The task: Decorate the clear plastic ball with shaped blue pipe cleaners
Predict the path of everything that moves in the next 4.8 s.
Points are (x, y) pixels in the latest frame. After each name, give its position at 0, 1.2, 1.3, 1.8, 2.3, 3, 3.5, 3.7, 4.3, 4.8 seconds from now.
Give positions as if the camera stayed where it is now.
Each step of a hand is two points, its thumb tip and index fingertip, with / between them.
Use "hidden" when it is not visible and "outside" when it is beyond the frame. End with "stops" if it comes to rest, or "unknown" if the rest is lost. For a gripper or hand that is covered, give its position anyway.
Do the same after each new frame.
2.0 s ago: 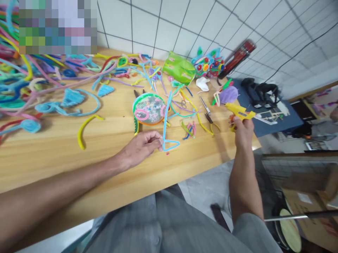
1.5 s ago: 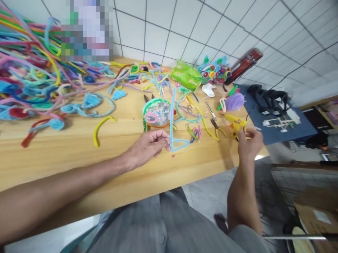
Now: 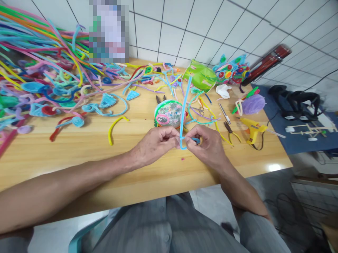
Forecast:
long light blue pipe cleaner: (182, 130) (181, 132) (181, 131) (189, 152) (192, 151) (184, 141) (190, 133) (198, 123) (196, 112) (183, 106)
small blue pipe cleaner triangle: (133, 95) (133, 95) (133, 95) (133, 95) (133, 95) (133, 95) (133, 95) (132, 94) (130, 90) (161, 96)
left hand: (178, 141)/(179, 145) (177, 141)/(178, 146) (177, 141)/(178, 146) (177, 141)/(178, 143) (180, 139)/(178, 143) (181, 127)/(174, 136) (174, 119)/(174, 129) (135, 83)/(134, 98) (130, 92)/(131, 93) (162, 97)/(152, 97)
right hand: (189, 139)/(189, 143) (186, 139)/(182, 136) (185, 139)/(181, 135) (184, 138)/(181, 143) (185, 138)/(182, 141) (182, 137)/(186, 137) (187, 132)/(188, 135) (193, 125)/(196, 124) (189, 117)/(195, 117) (185, 112)/(187, 116)

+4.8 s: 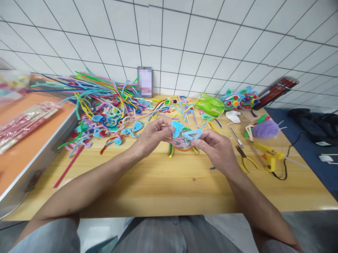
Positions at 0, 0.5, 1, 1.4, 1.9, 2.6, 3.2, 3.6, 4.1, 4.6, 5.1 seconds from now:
long light blue pipe cleaner: (193, 135) (184, 138) stops
small blue pipe cleaner triangle: (177, 128) (181, 134) (182, 134) (182, 134) (183, 134) (183, 134) (183, 135) (183, 136) (183, 136) (184, 136) (168, 129)
left hand: (177, 130)/(171, 127) (183, 134)/(177, 133) (184, 136)/(179, 134) (184, 137)/(179, 135) (185, 136)/(180, 135) (184, 136)/(180, 135) (183, 133)/(183, 139) (183, 135)/(182, 141) (183, 136)/(181, 143) (183, 138)/(182, 145) (167, 127)/(162, 137)
right hand: (194, 140)/(196, 142) (195, 138)/(188, 139) (193, 135)/(188, 137) (192, 134)/(188, 136) (191, 134)/(190, 133) (188, 134)/(187, 133) (188, 134)/(188, 134) (187, 135)/(188, 134) (188, 135)/(188, 133) (190, 137)/(190, 136) (190, 135)/(191, 131)

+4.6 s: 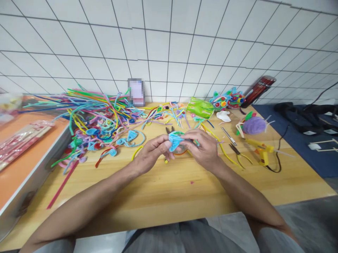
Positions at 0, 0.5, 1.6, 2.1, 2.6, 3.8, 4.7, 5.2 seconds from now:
long light blue pipe cleaner: (176, 141) (176, 140) (177, 137) (180, 142) (178, 147) (185, 142) (178, 134) (181, 141)
small blue pipe cleaner triangle: (174, 140) (160, 135) hidden hidden (150, 148) stops
left hand: (173, 142)/(174, 149) (159, 134)/(156, 143) (177, 140)/(172, 146) (178, 143)/(177, 147) (184, 152)/(178, 158) (185, 153)/(179, 159) (178, 144)/(178, 143) (180, 149)/(180, 151)
right hand: (181, 141)/(180, 140) (180, 139)/(181, 135) (184, 136)/(180, 133) (185, 138)/(181, 139) (186, 139)/(179, 140) (180, 140)/(187, 145) (179, 142)/(182, 145) (182, 149)/(184, 147)

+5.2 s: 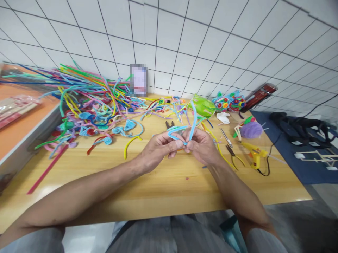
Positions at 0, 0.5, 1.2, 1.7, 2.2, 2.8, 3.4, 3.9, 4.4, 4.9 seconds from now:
long light blue pipe cleaner: (186, 136) (186, 136) (182, 130) (180, 128) (179, 132) (179, 133) (179, 135) (178, 135) (177, 134) (181, 146)
left hand: (184, 143)/(182, 145) (187, 148)/(183, 149) (188, 146)/(181, 146) (181, 134)/(178, 136) (180, 138)/(179, 139) (180, 140)/(180, 140) (182, 138)/(177, 139) (182, 135)/(178, 140) (182, 137)/(177, 140) (185, 143)/(179, 145)
right hand: (187, 144)/(187, 142) (185, 146)/(187, 145) (183, 140)/(183, 140) (180, 137)/(182, 136) (180, 137)/(181, 134) (181, 138)/(180, 134) (180, 139)/(180, 138) (180, 139)/(177, 135) (181, 138)/(179, 131) (184, 136)/(179, 138)

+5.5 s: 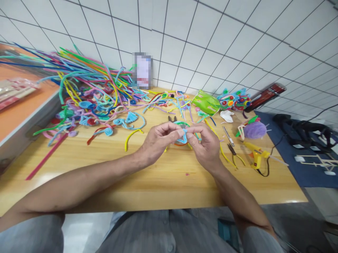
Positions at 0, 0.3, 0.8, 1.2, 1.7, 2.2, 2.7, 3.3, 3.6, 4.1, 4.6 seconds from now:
long light blue pipe cleaner: (183, 137) (184, 136) (184, 133) (185, 135) (184, 142) (181, 138) (180, 138) (180, 139) (184, 136) (184, 121) (186, 128)
left hand: (188, 133)/(182, 135) (186, 131)/(181, 133) (188, 134)/(183, 132) (186, 132)/(184, 132) (188, 136)/(181, 136) (187, 132)/(182, 136) (185, 132)/(180, 135) (189, 133)/(180, 134) (189, 129)/(179, 133) (183, 123)/(177, 127) (187, 134)/(181, 133)
right hand: (187, 133)/(184, 133) (185, 134)/(181, 132) (183, 134)/(187, 126) (183, 134)/(185, 127) (182, 136)/(182, 131) (185, 134)/(183, 132) (184, 134)/(182, 130) (186, 135)/(183, 134) (183, 136)/(183, 134) (190, 131)/(190, 131) (185, 131)/(186, 128)

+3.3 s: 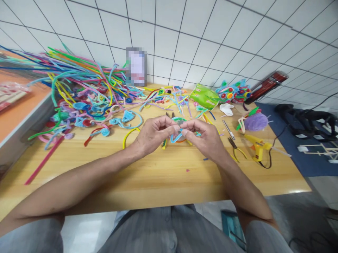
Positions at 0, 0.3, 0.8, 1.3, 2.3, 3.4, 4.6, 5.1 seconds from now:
long light blue pipe cleaner: (177, 136) (180, 132) (180, 117) (182, 123) (183, 129) (183, 137) (189, 138) (188, 137)
left hand: (186, 129)/(177, 131) (185, 125)/(175, 129) (178, 119)/(173, 123) (184, 130)/(178, 130) (175, 129)/(174, 133) (185, 129)/(178, 134) (185, 134)/(182, 138) (184, 145)/(183, 148)
right hand: (183, 131)/(180, 130) (180, 132)/(180, 130) (186, 127)/(187, 126) (181, 126)/(183, 123) (180, 129)/(176, 128) (179, 132)/(181, 120) (185, 142)/(188, 132) (189, 141)/(186, 130)

